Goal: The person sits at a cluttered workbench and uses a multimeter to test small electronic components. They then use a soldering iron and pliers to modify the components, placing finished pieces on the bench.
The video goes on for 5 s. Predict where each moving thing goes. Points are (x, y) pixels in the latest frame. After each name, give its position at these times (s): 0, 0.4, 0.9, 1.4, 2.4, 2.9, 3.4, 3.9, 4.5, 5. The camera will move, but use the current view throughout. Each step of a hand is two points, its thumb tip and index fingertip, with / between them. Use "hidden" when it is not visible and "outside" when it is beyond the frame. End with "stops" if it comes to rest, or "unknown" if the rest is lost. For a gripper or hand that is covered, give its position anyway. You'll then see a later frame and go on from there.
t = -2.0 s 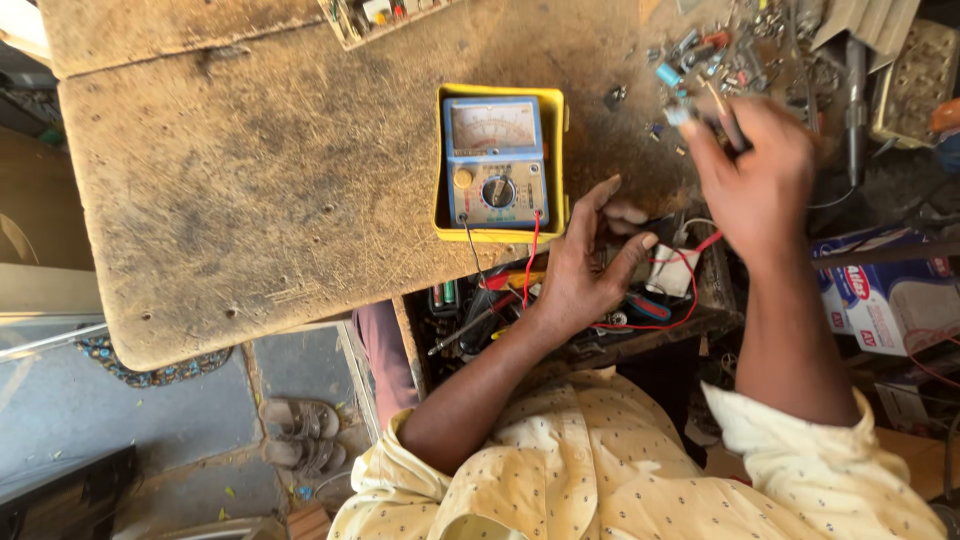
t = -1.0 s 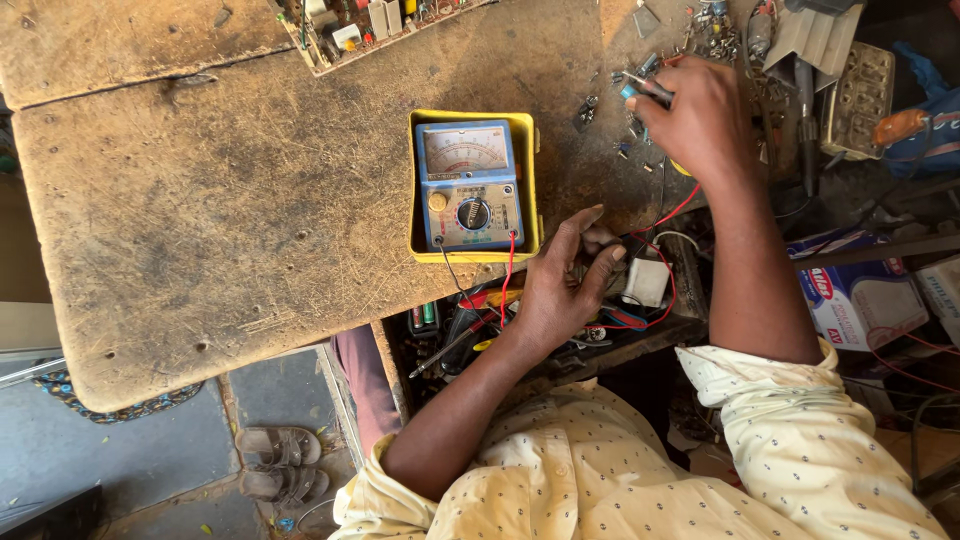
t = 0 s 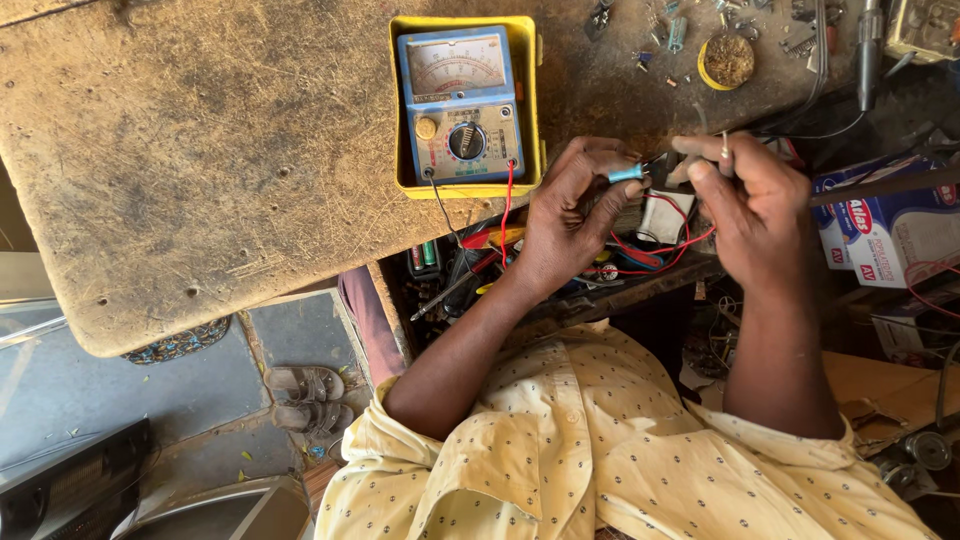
test probe with red lead: (726, 159) (725, 181) (714, 187) (712, 189) (662, 192) (658, 189) (660, 188) (687, 200) (701, 203) (695, 201)
left hand: (636, 191)/(632, 171) (629, 183)/(639, 158) (641, 195)/(645, 165) stops
right hand: (688, 167)/(684, 143) (691, 182)/(695, 182) (678, 188)/(681, 187) (672, 193)/(670, 191) (659, 201)/(665, 178) (658, 196)/(665, 178) (661, 193)/(665, 177) (664, 189)/(674, 178) (674, 189)/(679, 181) (666, 194)/(671, 184)

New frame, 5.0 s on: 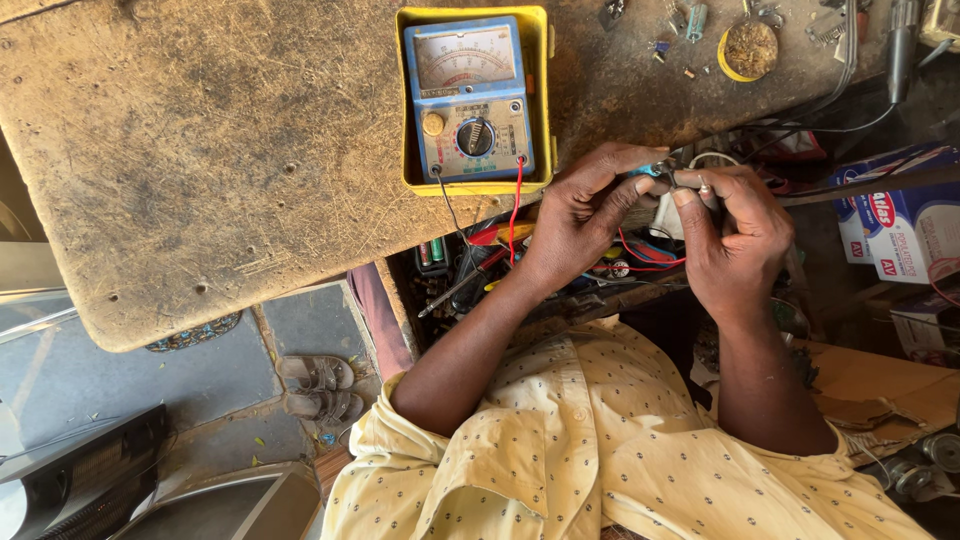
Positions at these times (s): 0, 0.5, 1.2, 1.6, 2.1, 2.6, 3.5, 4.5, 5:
bright blue capacitor: (648, 171) (635, 170) (634, 166) (632, 168) (640, 160) (642, 157) outside stops
teal capacitor: (696, 21) (696, 21) (696, 21) (696, 21) (696, 21) (696, 21) (696, 21) (680, 122) (650, 155)
test probe with red lead: (710, 198) (676, 188) (672, 176) (671, 176) (732, 178) (687, 164) (751, 8) (739, 141) (707, 162)
left hand: (647, 187)/(663, 157) (643, 184)/(658, 163) (648, 180)/(664, 156) (647, 178)/(663, 153) (640, 176)/(640, 131) (640, 175)/(631, 123) (646, 176)/(631, 121) (649, 175)/(638, 114) (649, 175)/(653, 149)
right hand: (679, 191)/(685, 181) (682, 192)/(685, 165) (682, 186)/(682, 168) (673, 186)/(680, 164) (701, 173)/(720, 157) (651, 162)/(666, 137) (724, 19)/(744, 31) (694, 132)/(711, 105) (667, 165)/(679, 135)

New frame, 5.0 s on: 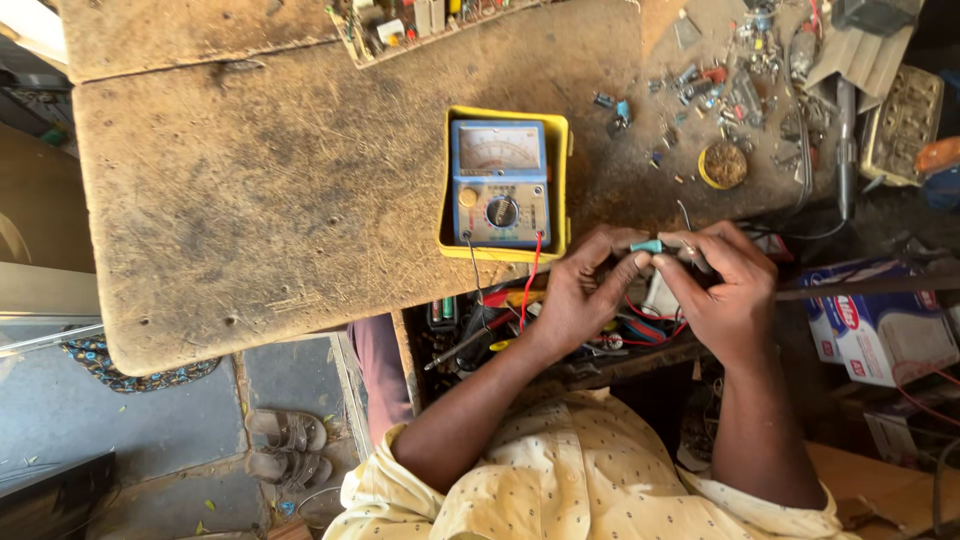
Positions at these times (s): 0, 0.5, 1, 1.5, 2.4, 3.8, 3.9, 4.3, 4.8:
bright blue capacitor: (622, 110) (622, 110) (622, 110) (672, 128) (647, 127) stops
test probe with red lead: (694, 256) (719, 188) (655, 114) (700, 124) (734, 154) (700, 277) (700, 277) (703, 262) (659, 266)
right hand: (659, 255)/(670, 231) (681, 194)/(690, 169) (636, 140)/(642, 100) (673, 149)/(701, 116) (714, 153)/(715, 127) (671, 269)/(673, 263) (671, 269)/(672, 263) (692, 270)/(690, 247) (658, 279)/(664, 260)

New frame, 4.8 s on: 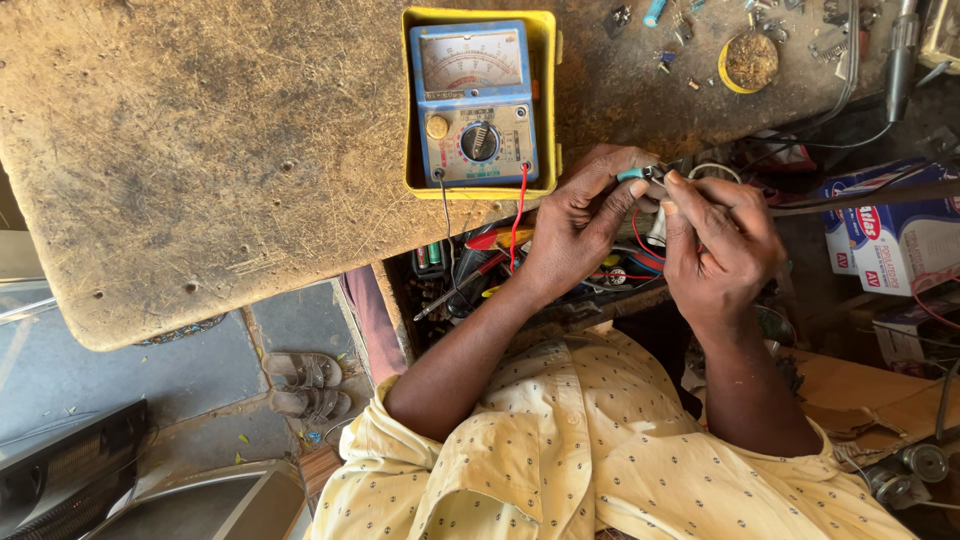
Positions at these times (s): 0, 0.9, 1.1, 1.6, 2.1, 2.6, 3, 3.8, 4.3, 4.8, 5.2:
teal capacitor: (631, 174) (639, 173) (638, 172) (641, 168) (634, 177) (645, 172) stops
test probe with red lead: (666, 186) (668, 182) (667, 182) (705, 202) (716, 193) (718, 192) (714, 193) (701, 185) (670, 187) stops
right hand: (665, 201)/(672, 179) (673, 192)/(674, 172) (674, 191)/(676, 167) (677, 189)/(688, 177) (687, 186)/(697, 178) (689, 189)/(697, 178) (685, 191)/(689, 182) (692, 195)/(691, 172) (671, 203)/(679, 179) (674, 193)/(680, 173) (675, 193)/(678, 173)

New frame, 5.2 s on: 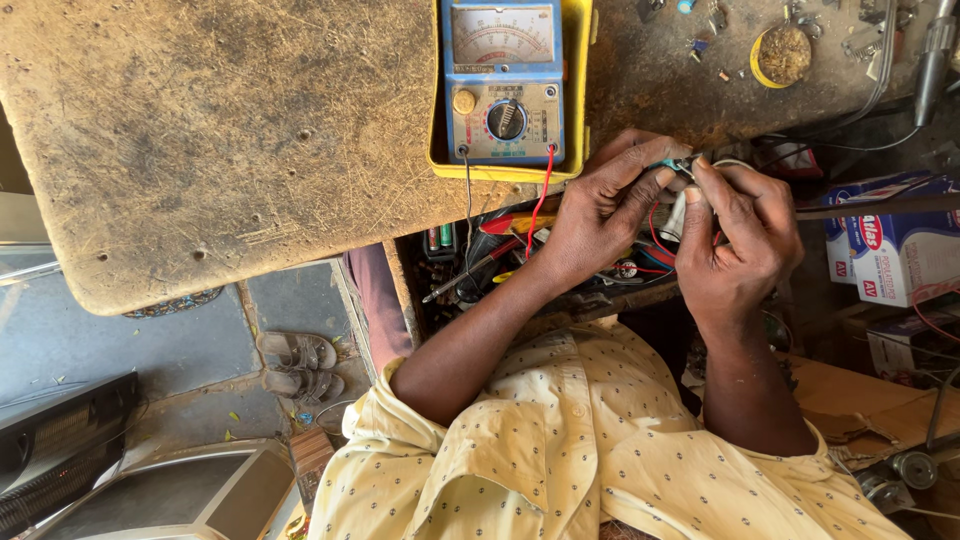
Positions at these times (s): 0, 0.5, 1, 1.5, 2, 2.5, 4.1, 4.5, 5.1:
blue analog multimeter in yellow case: (507, 83) (507, 83) (507, 83) (507, 83) (328, 37) (260, 39) stops
teal capacitor: (670, 164) (669, 155) (667, 171) (440, 231) (362, 313) (638, 8) hidden outside (663, 58)
test probe with red lead: (691, 179) (709, 186) (682, 219) hidden hidden hidden hidden hidden hidden
round yellow flux tin: (780, 57) (780, 57) (780, 57) (780, 57) (780, 57) (780, 57) (818, 110) (772, 98) (708, 69)
left hand: (667, 180)/(681, 150) (662, 168)/(678, 138) (675, 180)/(678, 141) (455, 240)/(432, 224) (371, 306)/(342, 298) (632, 34)/(657, 3) unknown
right hand: (694, 187)/(700, 166) (691, 180)/(712, 148) (672, 212)/(679, 185) (525, 158)/(556, 85) (363, 127)/(354, 67) (630, 81)/(692, 36) (755, 122)/(839, 99) (718, 113)/(803, 70) (662, 104)/(740, 40)

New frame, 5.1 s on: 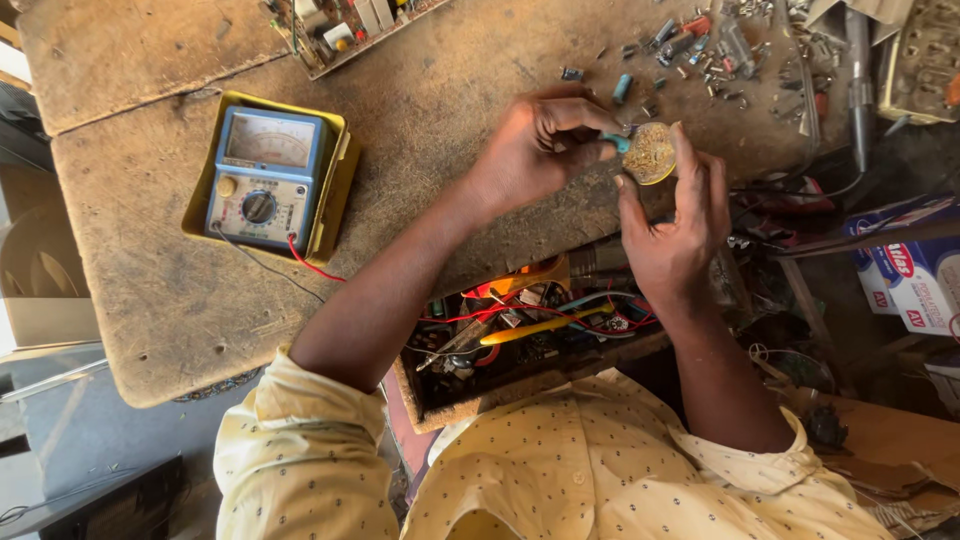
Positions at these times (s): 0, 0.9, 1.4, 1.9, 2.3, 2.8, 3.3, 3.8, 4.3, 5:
teal capacitor: (617, 143) (620, 149) (608, 120) (618, 107) (623, 112) (626, 129) (628, 134) stops
round yellow flux tin: (650, 153) (639, 161) (727, 132) stops
soldering iron: (859, 91) (859, 91) (859, 91) (895, 81) (953, 145) (784, 208) (772, 207) (766, 207) (756, 215) (762, 210)
left hand: (610, 152)/(620, 134) (617, 160)/(623, 147) (605, 127)/(605, 110) (617, 95)/(630, 85) (625, 98)/(635, 87) (629, 115)/(640, 105) (633, 121)/(644, 111) (630, 120)/(643, 113) (628, 118)/(642, 109) (628, 121)/(640, 118)
right hand: (625, 180)/(677, 125) (613, 189)/(666, 135) (718, 152)/(786, 115) (886, 128)/(922, 113) outside (826, 232)/(846, 220) (807, 226)/(831, 216) (810, 219)/(828, 207) (803, 226)/(818, 217) (808, 227)/(822, 214)

